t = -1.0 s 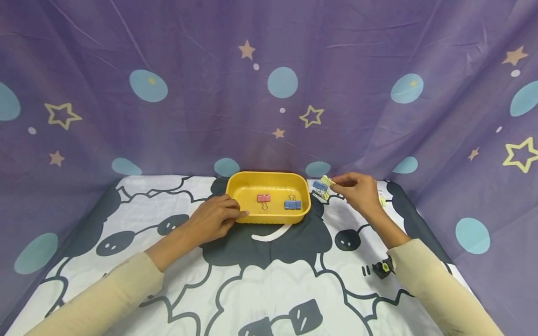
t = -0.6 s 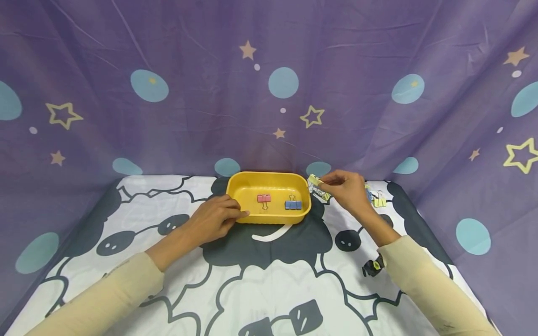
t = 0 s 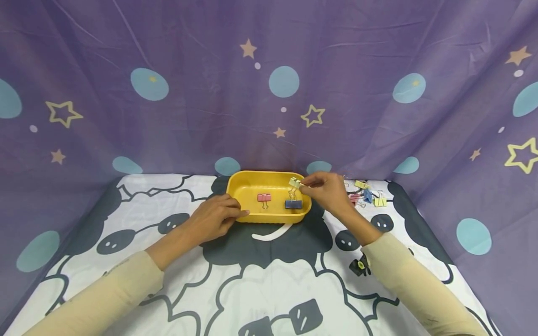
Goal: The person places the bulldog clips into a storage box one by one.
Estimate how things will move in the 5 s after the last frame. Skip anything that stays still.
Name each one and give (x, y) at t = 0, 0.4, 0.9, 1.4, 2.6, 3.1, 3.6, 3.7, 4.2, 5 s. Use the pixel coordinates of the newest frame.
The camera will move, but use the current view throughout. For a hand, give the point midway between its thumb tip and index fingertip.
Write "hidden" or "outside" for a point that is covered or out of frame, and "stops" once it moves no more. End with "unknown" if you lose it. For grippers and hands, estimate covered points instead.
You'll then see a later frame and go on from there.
yellow bulldog clip: (295, 184) (286, 185) (281, 189) (281, 208) stops
right hand: (296, 186) (286, 189) (281, 192) (283, 192) (309, 189) (325, 191) (334, 194) (337, 195) (355, 194) (373, 199)

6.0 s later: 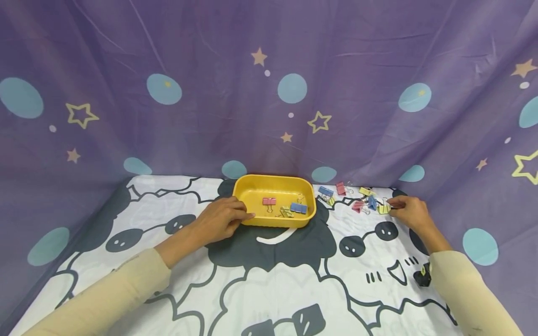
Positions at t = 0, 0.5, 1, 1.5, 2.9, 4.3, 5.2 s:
yellow bulldog clip: (384, 209) (383, 210) (380, 210) (379, 210) (359, 194) (327, 187) (309, 184)
right hand: (382, 208) (381, 212) (377, 215) (377, 217) (358, 198) (328, 192) (308, 188)

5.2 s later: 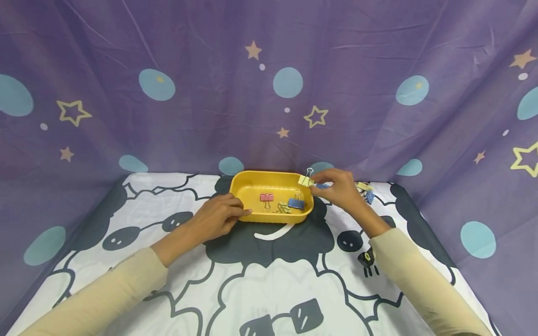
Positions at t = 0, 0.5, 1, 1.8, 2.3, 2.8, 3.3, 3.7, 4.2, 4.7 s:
yellow bulldog clip: (306, 180) (299, 181) (290, 180) (282, 198) stops
right hand: (305, 184) (298, 184) (289, 183) (286, 180) (292, 181) (306, 178) (320, 182) (336, 183) (357, 184) (368, 190)

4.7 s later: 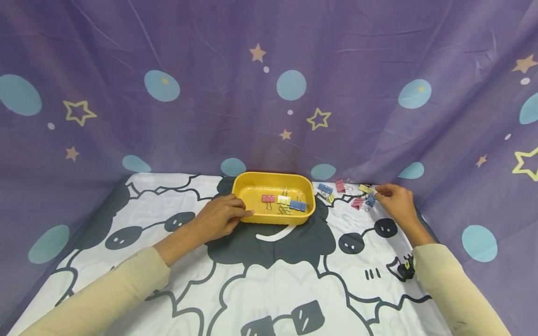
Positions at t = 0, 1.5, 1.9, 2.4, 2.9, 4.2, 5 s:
blue bulldog clip: (371, 200) (370, 202) (371, 205) (371, 207) (371, 208) (378, 202) (364, 186)
right hand: (370, 192) (370, 201) (371, 208) (371, 212) (370, 212) (379, 205) (365, 190)

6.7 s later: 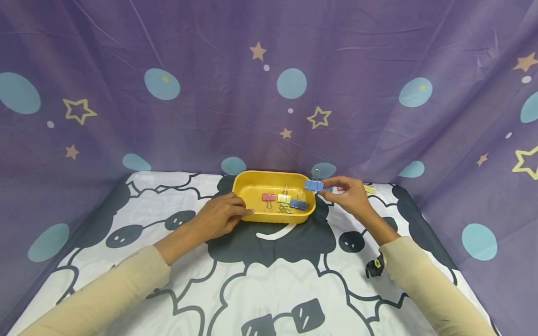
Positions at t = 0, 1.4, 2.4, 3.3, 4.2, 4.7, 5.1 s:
blue bulldog clip: (314, 185) (294, 208) stops
right hand: (315, 189) (309, 194) (341, 192) (363, 199) (353, 201) (351, 204) (352, 205)

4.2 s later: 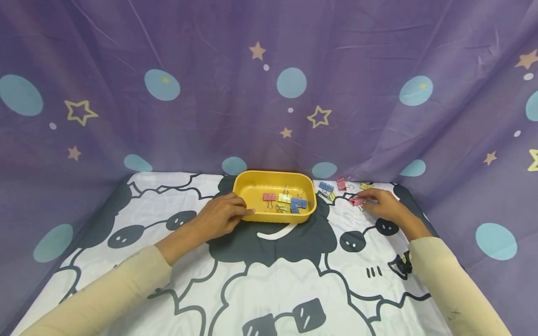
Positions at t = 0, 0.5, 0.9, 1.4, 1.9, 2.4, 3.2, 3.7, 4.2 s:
pink bulldog clip: (356, 201) (358, 204) (357, 204) (356, 205) (356, 200) (356, 196) (348, 190) (336, 186) (321, 185)
right hand: (354, 200) (352, 203) (353, 205) (353, 206) (354, 202) (353, 199) (348, 193) (335, 188) (320, 187)

